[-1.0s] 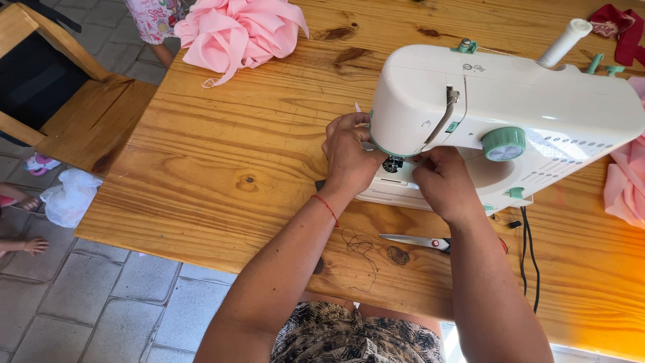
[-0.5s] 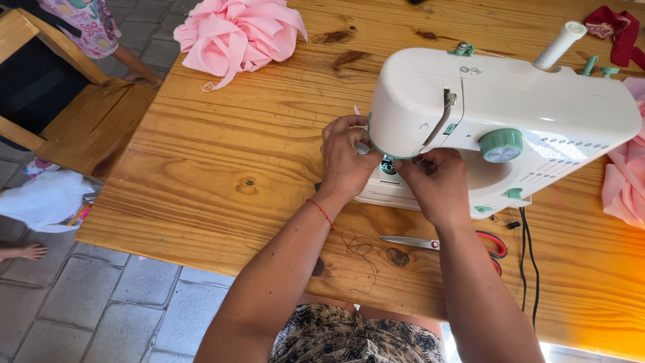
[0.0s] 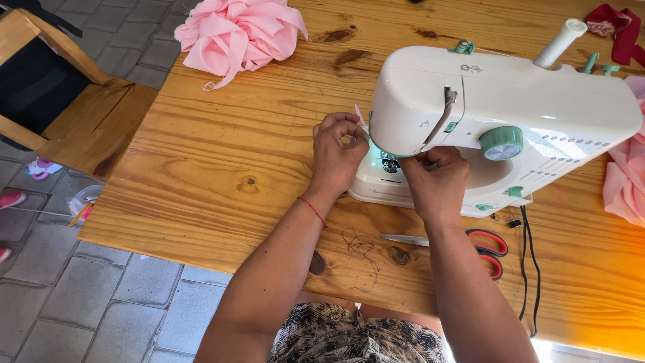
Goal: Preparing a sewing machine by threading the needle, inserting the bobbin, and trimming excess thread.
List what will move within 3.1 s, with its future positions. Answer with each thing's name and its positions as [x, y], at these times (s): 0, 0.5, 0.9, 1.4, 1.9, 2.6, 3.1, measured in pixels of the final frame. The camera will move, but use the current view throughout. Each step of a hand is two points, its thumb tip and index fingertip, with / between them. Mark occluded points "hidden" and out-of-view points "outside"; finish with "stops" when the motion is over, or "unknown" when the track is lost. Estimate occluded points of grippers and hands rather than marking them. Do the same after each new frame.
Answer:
scissors with red and black handles: [448, 244] [448, 244] [448, 244] [448, 244] [448, 244] [451, 244] [432, 258]
left hand: [362, 141]/[364, 142] [344, 120]/[343, 122] [350, 130]/[349, 131] [351, 150]/[372, 132] [361, 127]/[356, 127] [346, 124]/[356, 114] [330, 161]/[341, 150]
right hand: [405, 153]/[409, 160] [400, 159]/[406, 159] [411, 188]/[413, 174] [421, 229]/[420, 215] [408, 235]/[407, 223] [477, 259]/[477, 234] [438, 276]/[431, 252]

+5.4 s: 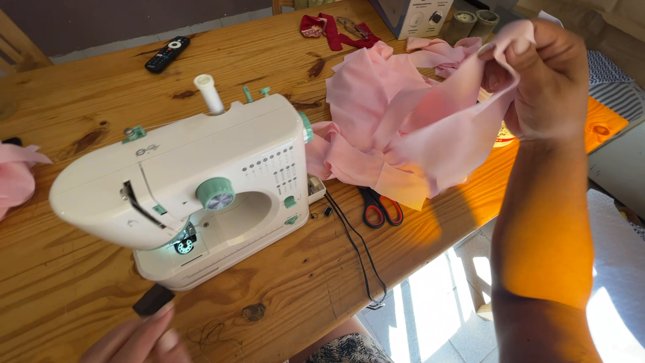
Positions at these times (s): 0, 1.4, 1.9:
piece of pink fabric: [466, 126] [111, 293] [131, 282]
left hand: [176, 323]/[173, 303] [54, 254]/outside [157, 291]/[138, 266]
right hand: [494, 41]/[494, 76] [187, 290]/[200, 273] [214, 255]/[221, 248]

